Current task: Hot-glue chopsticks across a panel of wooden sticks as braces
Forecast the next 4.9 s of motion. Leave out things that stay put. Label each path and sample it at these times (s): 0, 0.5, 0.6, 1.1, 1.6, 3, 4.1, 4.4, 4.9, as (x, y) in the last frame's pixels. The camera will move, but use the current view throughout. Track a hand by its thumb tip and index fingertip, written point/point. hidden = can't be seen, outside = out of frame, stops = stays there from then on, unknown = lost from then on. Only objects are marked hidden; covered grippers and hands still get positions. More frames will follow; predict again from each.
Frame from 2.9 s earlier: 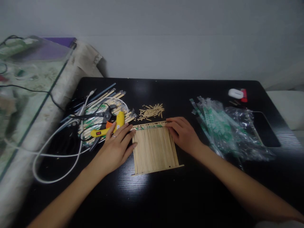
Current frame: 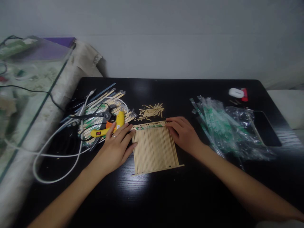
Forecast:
left hand: (135, 144)/(137, 133) (135, 144)/(137, 132) (135, 143)/(136, 133) (135, 144)/(136, 133) (135, 144)/(136, 133) (130, 141)/(137, 132) stops

